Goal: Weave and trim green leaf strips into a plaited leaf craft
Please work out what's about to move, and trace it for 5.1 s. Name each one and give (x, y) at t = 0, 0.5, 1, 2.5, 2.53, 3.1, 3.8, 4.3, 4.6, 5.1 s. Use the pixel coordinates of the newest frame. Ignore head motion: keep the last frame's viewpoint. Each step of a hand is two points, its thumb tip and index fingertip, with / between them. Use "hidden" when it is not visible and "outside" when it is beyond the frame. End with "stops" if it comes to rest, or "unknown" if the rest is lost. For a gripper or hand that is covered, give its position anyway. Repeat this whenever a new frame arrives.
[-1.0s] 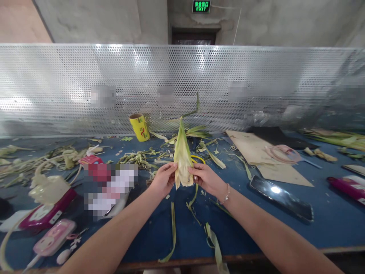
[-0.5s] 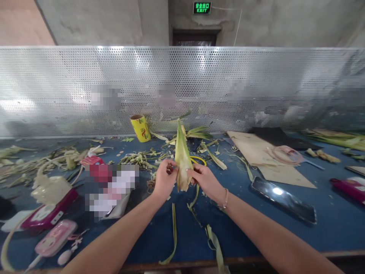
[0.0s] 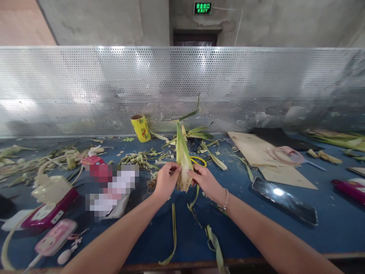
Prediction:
broad pale green corn husk: (183, 158) (189, 156) (215, 141) (202, 149) (209, 146) (201, 147) (182, 195) (174, 185) stops
red and yellow handled scissors: (197, 161) (197, 161) (197, 161) (197, 161) (197, 161) (197, 161) (197, 161) (197, 161) (188, 165) (193, 169)
left hand: (180, 168)/(180, 170) (177, 160)/(177, 169) (169, 158)/(163, 166) (165, 154)/(166, 161) (163, 154)/(164, 160) (171, 158)/(169, 153) (195, 188)/(190, 186) (180, 171)/(179, 167) (175, 168)/(175, 165) (185, 167)/(176, 161)
right hand: (185, 172)/(186, 174) (194, 165)/(195, 166) (217, 150)/(217, 149) (212, 153)/(214, 153) (218, 151)/(219, 151) (208, 155)/(210, 157) (202, 166)/(204, 164) (211, 161)/(211, 162) (193, 167)/(194, 161) (198, 172)/(201, 172)

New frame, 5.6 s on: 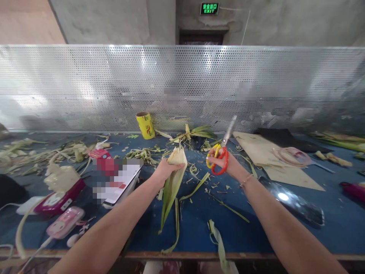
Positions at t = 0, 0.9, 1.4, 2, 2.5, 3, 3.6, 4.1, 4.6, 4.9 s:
red and yellow handled scissors: (222, 149) (203, 167) (203, 169) (206, 168) (206, 168) (206, 169) (206, 169) (208, 170) (205, 169) (209, 170)
left hand: (185, 164)/(180, 162) (177, 161)/(175, 160) (182, 165)/(177, 166) (180, 161)/(179, 162) (179, 160)/(177, 164) (183, 162)/(180, 168) (185, 163)/(182, 168) (186, 163)/(183, 170) (190, 165)/(182, 170) (189, 165)/(182, 170)
right hand: (208, 157)/(210, 154) (200, 178)/(206, 172) (199, 181)/(204, 175) (200, 175)/(213, 176) (201, 174)/(215, 175) (200, 175)/(212, 177) (198, 177)/(207, 178) (200, 175)/(216, 176) (196, 174)/(206, 173) (197, 174)/(208, 172)

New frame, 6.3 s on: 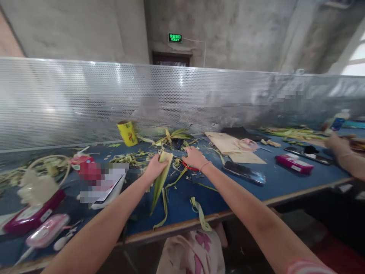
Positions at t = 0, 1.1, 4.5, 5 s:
broad pale green corn husk: (161, 177) (162, 173) (154, 170) (162, 175)
red and yellow handled scissors: (185, 162) (197, 163) (185, 164) (190, 163)
left hand: (167, 162)/(165, 160) (161, 160)/(159, 158) (159, 152)/(156, 153) (167, 166)/(165, 164)
right hand: (181, 156)/(184, 153) (169, 157)/(171, 154) (189, 163)/(189, 161) (191, 167)/(193, 166)

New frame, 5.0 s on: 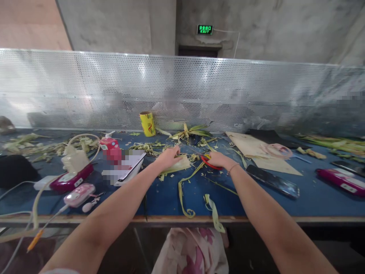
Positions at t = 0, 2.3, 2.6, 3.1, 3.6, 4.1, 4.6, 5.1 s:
red and yellow handled scissors: (205, 159) (207, 142) (212, 154) (213, 163) (210, 165) stops
left hand: (182, 158)/(180, 155) (176, 153)/(178, 155) (174, 152)/(176, 155) (183, 157)/(183, 160) (186, 160)/(182, 164) (186, 160)/(182, 165) (184, 158)/(181, 161) (180, 155)/(178, 158)
right hand: (206, 163)/(209, 162) (198, 144)/(203, 147) (209, 162)/(213, 157) (210, 170)/(210, 161) (209, 175)/(213, 170) (210, 174)/(213, 171) (211, 173)/(211, 168) (209, 173)/(208, 168)

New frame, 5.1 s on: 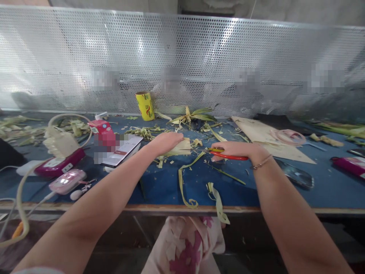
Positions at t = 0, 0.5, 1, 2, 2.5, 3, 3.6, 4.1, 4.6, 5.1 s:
broad pale green corn husk: (176, 151) (177, 151) (177, 152) (173, 150) (183, 157) (188, 151) (187, 155) (188, 155) (185, 156) (185, 156)
red and yellow handled scissors: (212, 151) (212, 152) (213, 153) (215, 150) (227, 146) stops
left hand: (180, 140)/(178, 143) (183, 141)/(180, 144) (183, 140)/(179, 144) (179, 133)/(180, 135) (187, 140)/(186, 137) (183, 132)/(181, 135) (181, 134)/(182, 135) (182, 137)/(182, 138) (183, 132)/(180, 138) (185, 134)/(182, 138)
right hand: (212, 159)/(210, 155) (210, 160)/(214, 158) (211, 161)/(215, 158) (213, 148)/(221, 149) (191, 138)/(194, 138) (183, 132)/(184, 133) (186, 132)/(186, 133) (187, 132)/(187, 133) (185, 134)/(184, 136) (185, 136)/(189, 129)

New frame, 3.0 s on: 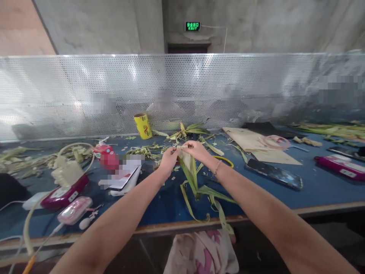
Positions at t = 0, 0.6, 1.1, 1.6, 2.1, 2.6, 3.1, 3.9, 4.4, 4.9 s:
broad pale green corn husk: (189, 167) (188, 170) (189, 170) (187, 171) (187, 172) (179, 170) (173, 165) stops
left hand: (182, 150)/(181, 152) (181, 152)/(181, 152) (182, 154)/(182, 154) (182, 149)/(181, 155) (185, 151)/(183, 155) (181, 148)/(180, 152) (175, 144)/(175, 150) stops
right hand: (183, 149)/(183, 150) (185, 149)/(185, 150) (186, 149)/(186, 150) (184, 151)/(184, 153) (184, 153)/(187, 146) (191, 157)/(189, 146) (263, 172)/(267, 163) (280, 167)/(272, 166) (274, 166)/(273, 165) (271, 166)/(272, 163)

